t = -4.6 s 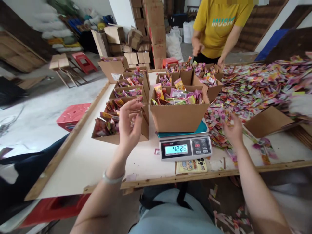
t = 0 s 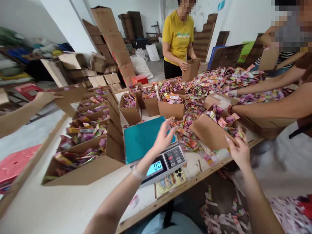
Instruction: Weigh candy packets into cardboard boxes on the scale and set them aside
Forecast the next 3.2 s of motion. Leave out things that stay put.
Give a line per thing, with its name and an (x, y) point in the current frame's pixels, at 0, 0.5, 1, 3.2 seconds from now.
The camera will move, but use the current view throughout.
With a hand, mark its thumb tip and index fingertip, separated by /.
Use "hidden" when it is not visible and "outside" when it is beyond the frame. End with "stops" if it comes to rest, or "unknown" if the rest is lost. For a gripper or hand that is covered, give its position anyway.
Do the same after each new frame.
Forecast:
cardboard box of candy packets: (215, 130) (203, 122) (137, 135) (76, 171)
right hand: (226, 138)/(229, 142) (218, 137)/(217, 136) (150, 131)/(153, 122) unknown

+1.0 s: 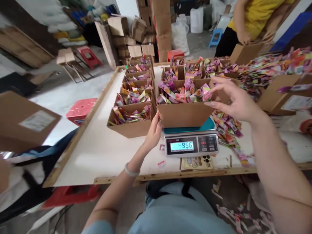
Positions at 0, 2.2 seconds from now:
cardboard box of candy packets: (186, 105) (130, 120)
left hand: (159, 121)/(160, 111) (145, 128)/(124, 125)

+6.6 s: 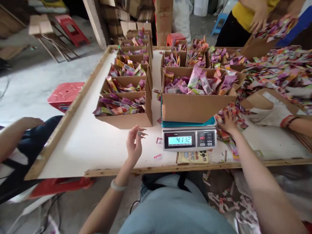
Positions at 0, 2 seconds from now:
cardboard box of candy packets: (195, 98) (121, 135)
left hand: (139, 133)/(139, 127) (116, 149)/(105, 145)
right hand: (215, 118)/(223, 111) (132, 120)/(134, 113)

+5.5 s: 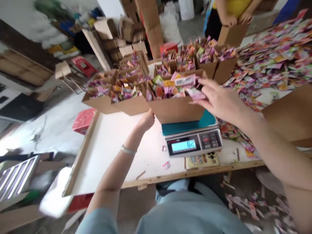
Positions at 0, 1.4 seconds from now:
left hand: (157, 109)/(161, 106) (154, 115)/(150, 103)
right hand: (192, 106)/(195, 98) (168, 98)/(168, 86)

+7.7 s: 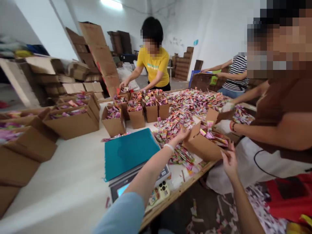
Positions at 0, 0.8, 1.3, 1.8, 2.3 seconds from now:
cardboard box of candy packets: (207, 142) (135, 141) (135, 141) (135, 141) (123, 146)
right hand: (222, 153)/(221, 152) (159, 134)/(162, 117) (177, 141)/(179, 137) (171, 138)/(172, 130) (126, 140)/(125, 129)

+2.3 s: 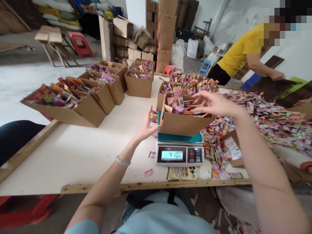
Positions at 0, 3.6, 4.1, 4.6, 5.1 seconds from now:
cardboard box of candy packets: (185, 116) (90, 124) stops
left hand: (160, 127)/(152, 106) (157, 115)/(161, 116) (147, 109)/(150, 109) (154, 114)/(156, 102) (150, 116)/(152, 105)
right hand: (191, 112)/(189, 102) (194, 119)/(197, 118) (224, 123)/(230, 109) (218, 102)/(223, 94) (213, 151)/(214, 151)

